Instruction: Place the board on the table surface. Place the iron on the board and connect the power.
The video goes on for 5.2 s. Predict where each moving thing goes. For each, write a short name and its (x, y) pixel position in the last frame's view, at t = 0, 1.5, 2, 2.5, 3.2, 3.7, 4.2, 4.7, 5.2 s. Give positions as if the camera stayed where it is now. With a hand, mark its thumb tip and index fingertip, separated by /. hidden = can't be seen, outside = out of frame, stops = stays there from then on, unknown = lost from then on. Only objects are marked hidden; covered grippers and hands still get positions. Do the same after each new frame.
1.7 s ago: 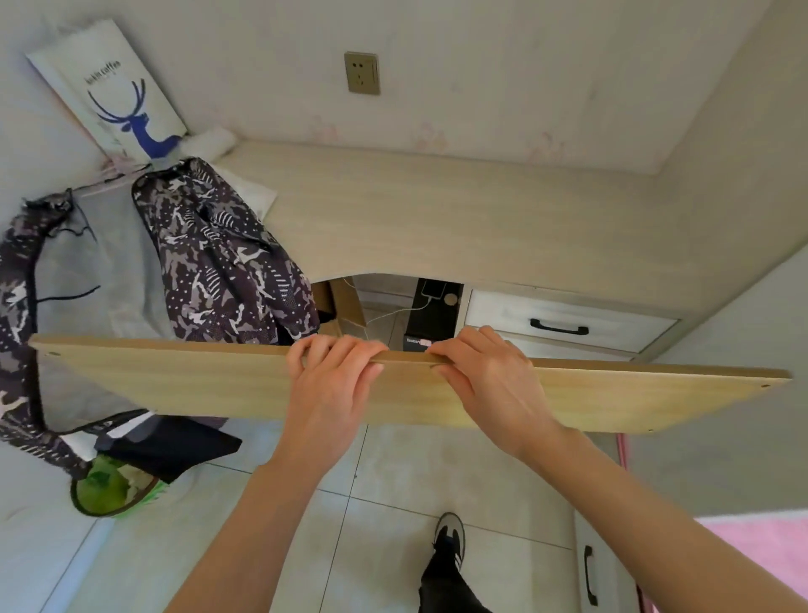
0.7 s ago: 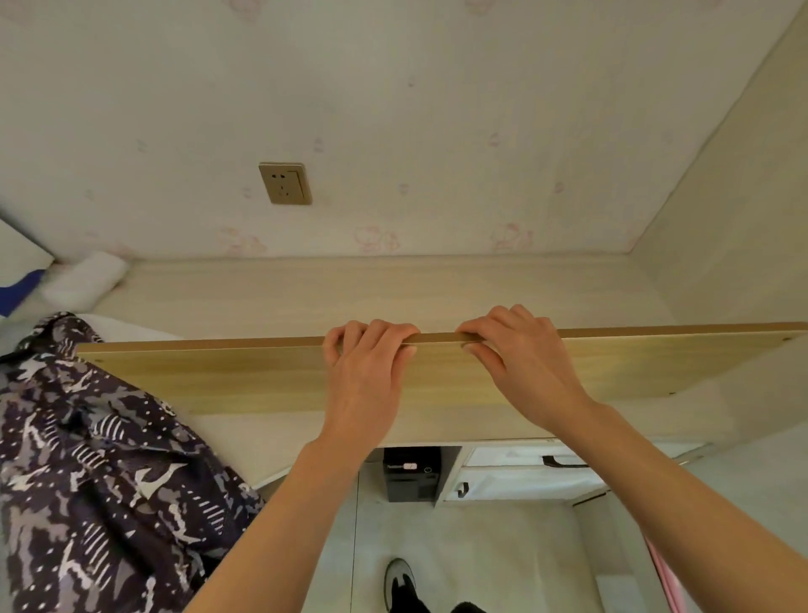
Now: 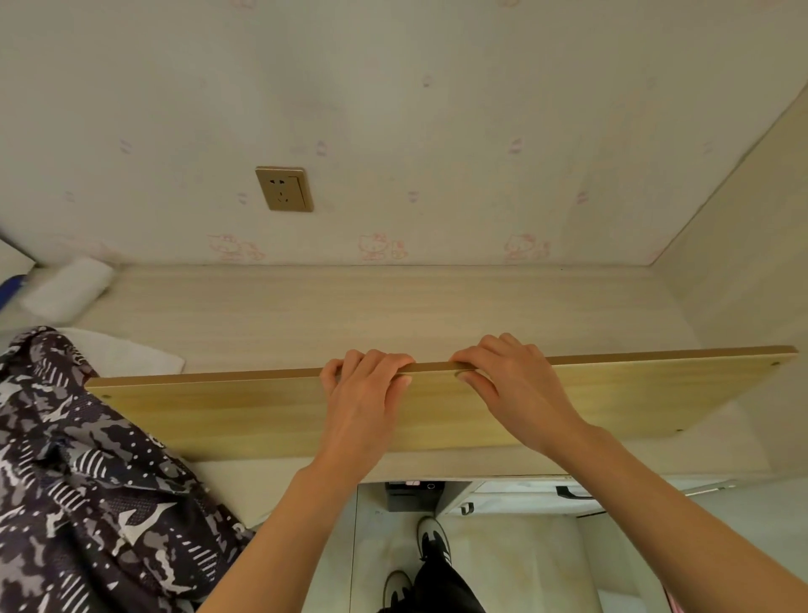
long wooden board: (436, 407) (419, 351) (417, 350) (416, 352) (407, 346) (405, 349) (379, 371) stops
left hand: (402, 373)/(411, 363) (375, 385)/(358, 353) (371, 385)/(356, 356) (363, 410)/(349, 381) (339, 404)/(325, 372) (333, 407)/(319, 375) (334, 407)/(320, 374) (353, 412)/(355, 379) (466, 497)/(477, 473)
right hand: (460, 369)/(450, 357) (415, 353)/(418, 322) (418, 338)/(415, 326) (476, 409)/(484, 373) (458, 403)/(468, 367) (454, 404)/(466, 369) (461, 405)/(471, 370) (485, 450)/(505, 419) (557, 586)/(584, 558)

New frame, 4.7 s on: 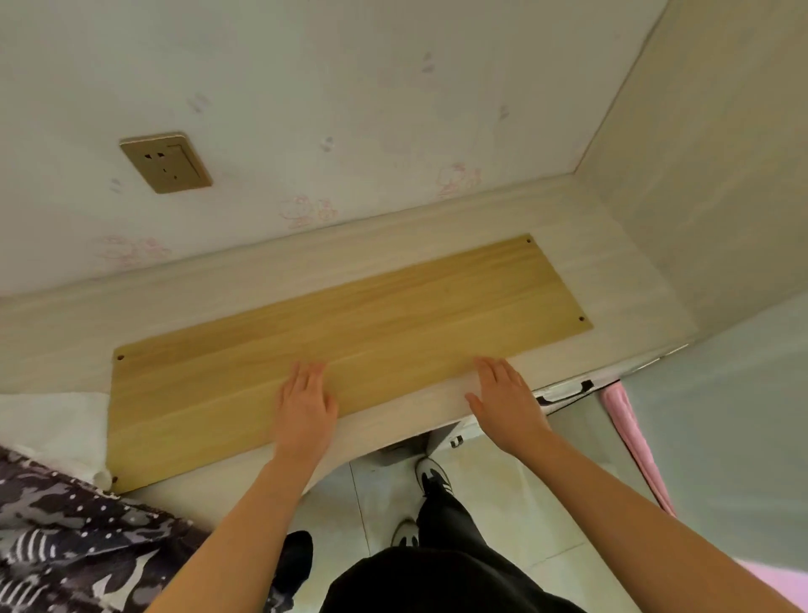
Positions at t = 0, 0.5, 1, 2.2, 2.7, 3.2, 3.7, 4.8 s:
left hand: (327, 393)/(319, 359) (463, 440)/(467, 413) outside outside outside outside outside outside
right hand: (468, 389)/(479, 355) (561, 489)/(577, 456) outside outside outside outside outside outside

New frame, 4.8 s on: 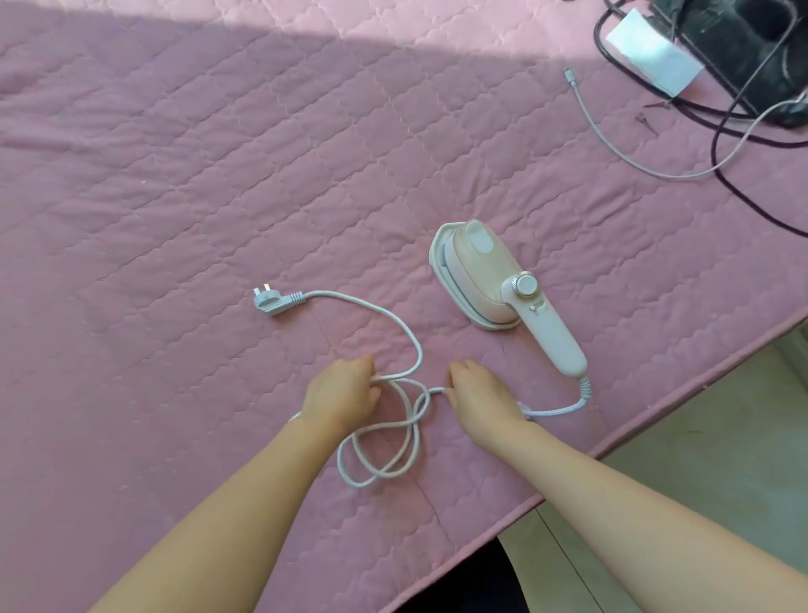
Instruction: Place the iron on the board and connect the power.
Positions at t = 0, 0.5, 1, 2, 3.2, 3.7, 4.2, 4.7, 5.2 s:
small cream handheld iron: (508, 284) (508, 284) (508, 284) (501, 281) (498, 267) (422, 276) hidden hidden hidden
white oval iron rest: (462, 286) (462, 286) (462, 286) (462, 286) (418, 302) (184, 455) hidden hidden hidden
white power cord with plug: (385, 404) (372, 361) (371, 310) (429, 332) (401, 349) (176, 575) hidden hidden hidden
left hand: (370, 382)/(366, 379) (350, 343)/(352, 297) (341, 282)/(350, 253) (420, 295)/(425, 297) (393, 320)/(400, 312) (141, 480)/(150, 491) unknown
right hand: (456, 383)/(455, 377) (458, 363)/(450, 342) (461, 353)/(448, 331) (507, 300)/(534, 302) (523, 307)/(548, 317) (479, 406)/(524, 274) unknown

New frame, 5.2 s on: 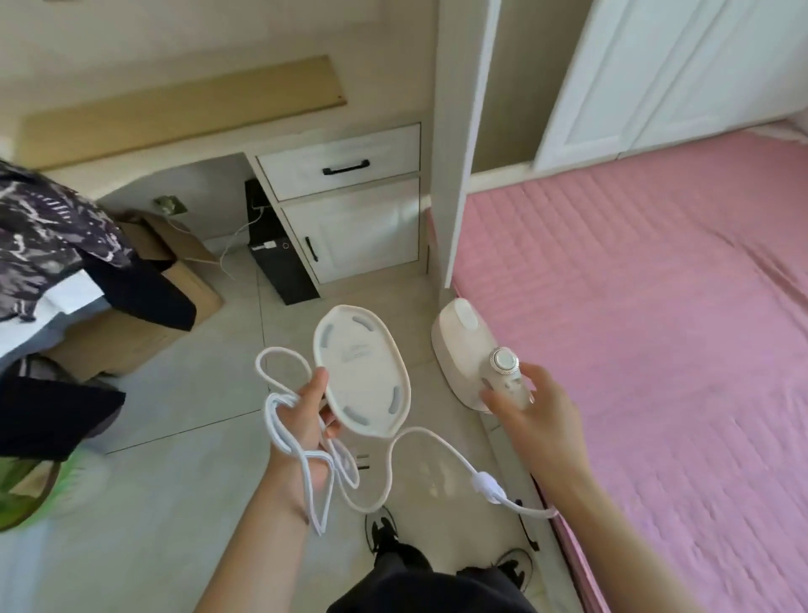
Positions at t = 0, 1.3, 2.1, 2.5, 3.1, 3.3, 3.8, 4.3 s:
small cream handheld iron: (480, 360) (306, 143) (279, 68) (294, 56) (318, 52) (316, 53) (297, 55) (294, 61)
white oval iron rest: (362, 370) (231, 163) (226, 81) (254, 77) (295, 85) stops
white power cord with plug: (309, 442) (199, 211) (193, 110) (227, 98) (270, 107) (271, 106) (224, 107) (172, 78)
left hand: (327, 369)/(340, 376) (203, 169)/(210, 180) (209, 79)/(215, 90) (243, 71)/(247, 81) (275, 91)/(279, 97) (269, 91)/(277, 94) (227, 83)/(229, 93) (176, 50)/(179, 58)
right hand: (488, 390)/(505, 371) (304, 143)/(319, 139) (267, 62)/(285, 64) (282, 50)/(298, 51) (308, 46)/(323, 46) (307, 46)/(322, 48) (287, 49)/(303, 51) (281, 56)/(300, 57)

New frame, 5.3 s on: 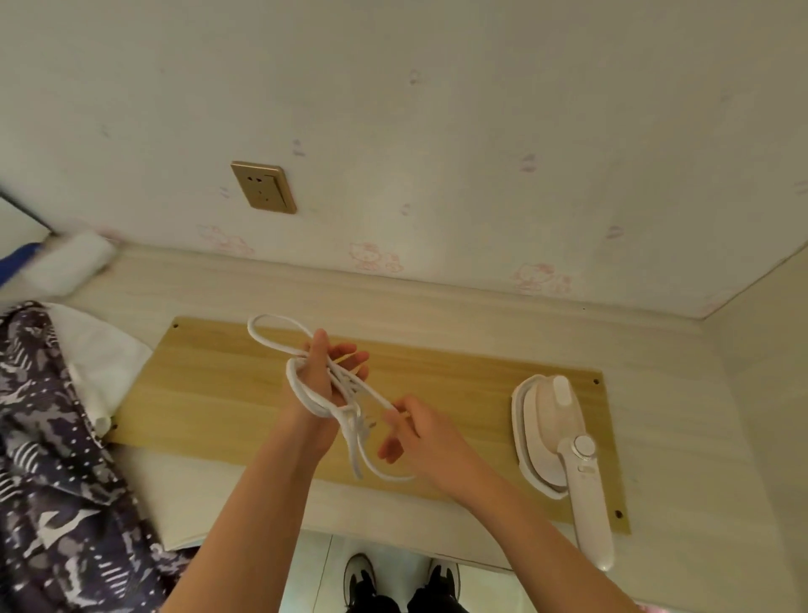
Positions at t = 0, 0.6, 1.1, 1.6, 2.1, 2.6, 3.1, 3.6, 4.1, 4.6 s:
white power cord with plug: (335, 394) (317, 347) (289, 346) (275, 358) (281, 354) (268, 366) (276, 366) (262, 351) (255, 333) (254, 330)
left hand: (322, 330)/(346, 347) (294, 337)/(275, 342) (155, 285)/(166, 291) (172, 280)/(181, 286) (168, 290)/(176, 295) (155, 295)/(176, 293) (198, 342)/(210, 335) (226, 222)/(227, 202) (247, 212)/(243, 200) (248, 207)/(248, 194)
right hand: (385, 409)/(381, 421) (371, 354)/(358, 364) (388, 373)/(375, 383) (308, 343)/(299, 340) (260, 331)/(263, 334) (277, 303)/(301, 288) (285, 222)/(299, 200) (239, 207)/(262, 196) (258, 210)/(263, 199) (257, 205)/(258, 194)

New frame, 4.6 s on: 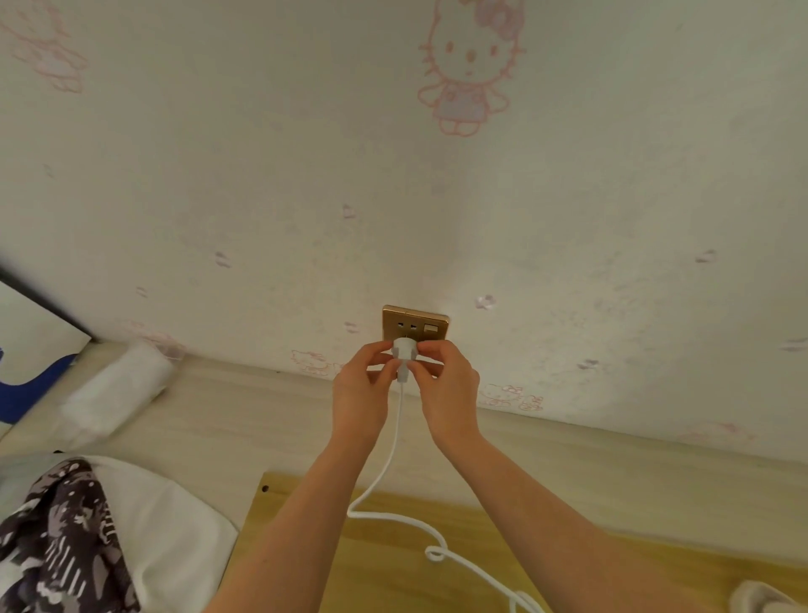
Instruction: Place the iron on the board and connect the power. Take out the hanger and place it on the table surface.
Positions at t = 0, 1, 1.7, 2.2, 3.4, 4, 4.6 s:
white power cord with plug: (385, 512) (389, 511) (468, 532) stops
left hand: (395, 357)/(395, 341) (390, 353)/(395, 341) (411, 528)/(412, 506) outside outside unknown
right hand: (410, 358)/(414, 346) (411, 352)/(413, 345) (518, 541)/(513, 513) outside unknown

